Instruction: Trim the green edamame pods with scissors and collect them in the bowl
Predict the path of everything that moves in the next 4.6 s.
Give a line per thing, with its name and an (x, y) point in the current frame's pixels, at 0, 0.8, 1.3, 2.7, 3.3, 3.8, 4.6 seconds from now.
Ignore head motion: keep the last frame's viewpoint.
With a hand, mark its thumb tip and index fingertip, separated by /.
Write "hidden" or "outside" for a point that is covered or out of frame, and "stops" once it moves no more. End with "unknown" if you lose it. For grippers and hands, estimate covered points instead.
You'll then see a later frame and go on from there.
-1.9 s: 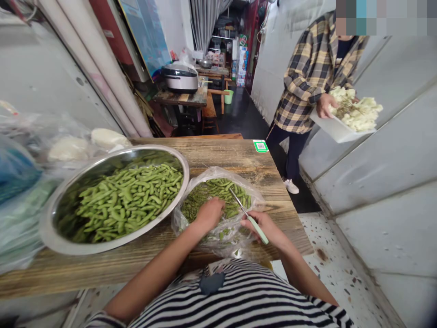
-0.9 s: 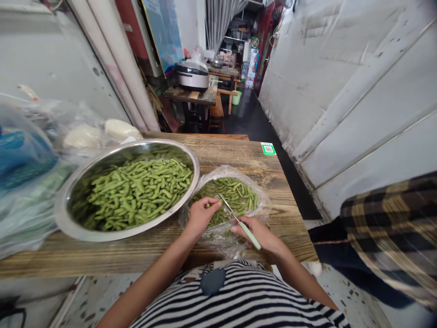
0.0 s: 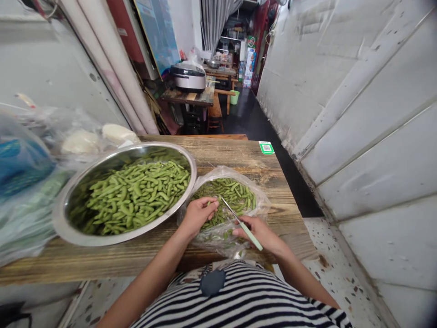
scissors with pale green handles: (240, 222) (240, 223) (255, 215) (255, 218) (241, 221) stops
small bunch of green edamame pods: (214, 202) (212, 204) (211, 204) (228, 206) (216, 207) stops
left hand: (221, 202)/(219, 202) (218, 206)/(218, 206) (213, 205)/(215, 201) (231, 209)/(232, 207) (226, 207)/(222, 211) (222, 209)/(219, 212) (219, 204)/(218, 205)
right hand: (233, 232)/(236, 230) (235, 235)/(238, 233) (246, 222)/(249, 222) (248, 226)/(250, 226) (236, 232)/(237, 228) (234, 231)/(239, 232) (232, 233)/(234, 233)

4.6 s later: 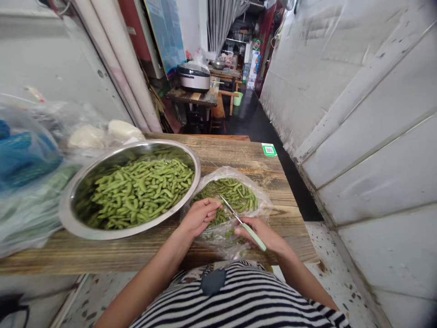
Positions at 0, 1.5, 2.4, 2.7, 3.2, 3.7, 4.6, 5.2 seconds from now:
scissors with pale green handles: (242, 222) (260, 219) (239, 221) (238, 223) (242, 220) stops
left hand: (222, 204)/(221, 205) (237, 209)/(240, 210) (218, 203)/(216, 206) (218, 204)/(218, 207) (222, 208)/(223, 207) (220, 208)/(222, 205) stops
right hand: (234, 233)/(236, 233) (253, 225)/(254, 226) (235, 229)/(238, 224) (233, 230)/(238, 229) (237, 231)/(238, 223) (240, 228)/(242, 225) (237, 234)/(240, 226) (237, 232)/(243, 229)

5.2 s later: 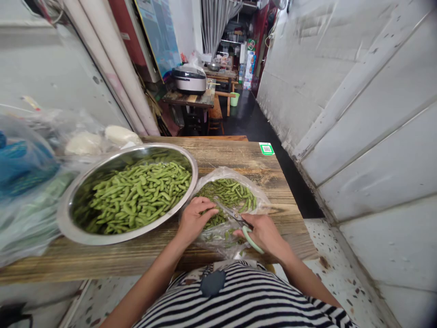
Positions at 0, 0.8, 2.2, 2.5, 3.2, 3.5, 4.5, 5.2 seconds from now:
scissors with pale green handles: (240, 221) (239, 223) (251, 220) (242, 220) (241, 219) (241, 224) (249, 219) (268, 218)
small bunch of green edamame pods: (212, 209) (214, 208) (225, 208) (217, 208) (211, 206) (216, 206) hidden hidden
left hand: (216, 209)/(218, 206) (219, 205)/(209, 208) (233, 206)/(232, 211) (222, 206)/(223, 207) (218, 206)/(216, 204) (218, 204)/(214, 202) unknown
right hand: (236, 232)/(242, 228) (232, 230)/(231, 231) (246, 229)/(247, 228) (236, 231)/(239, 231) (234, 228)/(236, 228) (235, 233)/(234, 233) (241, 224)/(243, 226) (260, 223)/(259, 222)

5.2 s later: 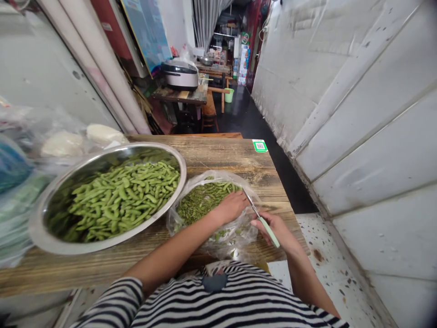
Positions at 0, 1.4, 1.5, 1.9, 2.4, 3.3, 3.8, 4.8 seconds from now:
scissors with pale green handles: (259, 217) (228, 224) (229, 223) (229, 224) (236, 216) (244, 218) (244, 220) (235, 224)
small bunch of green edamame pods: hidden (199, 206) (198, 204) (204, 205) (202, 203) (218, 207) (215, 203) (209, 203)
left hand: (247, 207)/(250, 204) (206, 206)/(205, 203) (204, 205)/(202, 202) (208, 207)/(211, 209) (205, 206)/(209, 205) (221, 207)/(223, 208) (223, 206)/(222, 207) (216, 203)/(213, 200)
right hand: (251, 223)/(251, 221) (221, 233)/(226, 235) (221, 232)/(225, 231) (222, 235)/(221, 223) (229, 224)/(232, 223) (238, 225)/(242, 226) (237, 228)/(242, 229) (227, 232)/(228, 227)

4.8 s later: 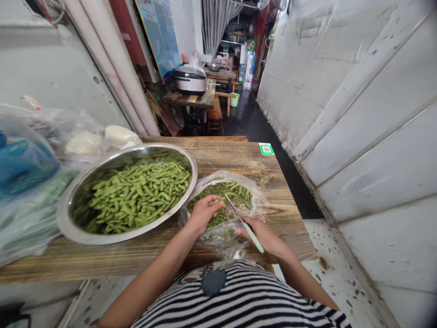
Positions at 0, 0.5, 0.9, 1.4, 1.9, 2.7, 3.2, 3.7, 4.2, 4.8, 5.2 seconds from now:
scissors with pale green handles: (244, 223) (241, 222) (240, 222) (241, 224) (242, 222) (262, 216) (252, 220) (243, 221) (244, 221) (242, 223) (252, 217)
small bunch of green edamame pods: (218, 202) (220, 204) (219, 205) (216, 203) (197, 206) hidden hidden hidden hidden hidden hidden
green edamame pod: hidden hidden hidden hidden hidden hidden (226, 204) (219, 204) (215, 204) (220, 204) hidden
left hand: (226, 202)/(223, 199) (228, 205)/(221, 206) (226, 206)/(219, 208) (222, 202)/(218, 204) (205, 202)/(199, 205) (248, 208)/(251, 208) (231, 203)/(233, 203) (226, 204)/(225, 209) (217, 200)/(215, 200) (219, 203)/(215, 206) (177, 191)/(170, 176)
right hand: (236, 231)/(237, 227) (233, 228)/(234, 231) (232, 230)/(236, 234) (233, 230)/(233, 231) (234, 228)/(237, 230) (254, 221)/(255, 222) (245, 227)/(247, 226) (237, 231)/(240, 227) (237, 227)/(237, 229) (234, 228)/(238, 234) (244, 221)/(247, 224)

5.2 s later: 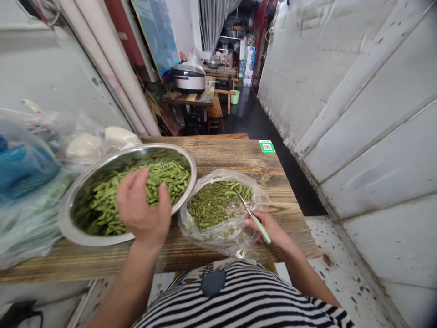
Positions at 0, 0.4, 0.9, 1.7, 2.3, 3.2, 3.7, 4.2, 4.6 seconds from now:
scissors with pale green handles: (251, 216) (256, 215) (247, 220) (240, 217) (240, 221) (241, 221) (250, 214) (251, 216) (247, 218)
green edamame pod: hidden hidden (223, 199) (212, 202) (217, 201) (217, 202) (210, 202) hidden hidden
left hand: (173, 192)/(166, 177) (234, 194)/(235, 195) (229, 201)/(227, 198) (218, 201)/(214, 200) (216, 198)/(210, 201) (216, 199)/(210, 204) (215, 195)/(213, 193) (228, 203)/(228, 202) (226, 198)/(224, 196)
right hand: (244, 220)/(247, 222) (248, 219)/(250, 222) (240, 226)/(243, 223) (232, 224)/(237, 225) (233, 230)/(234, 228) (234, 230)/(234, 227) (241, 219)/(244, 221) (244, 223)/(247, 224) (240, 226)/(242, 220)

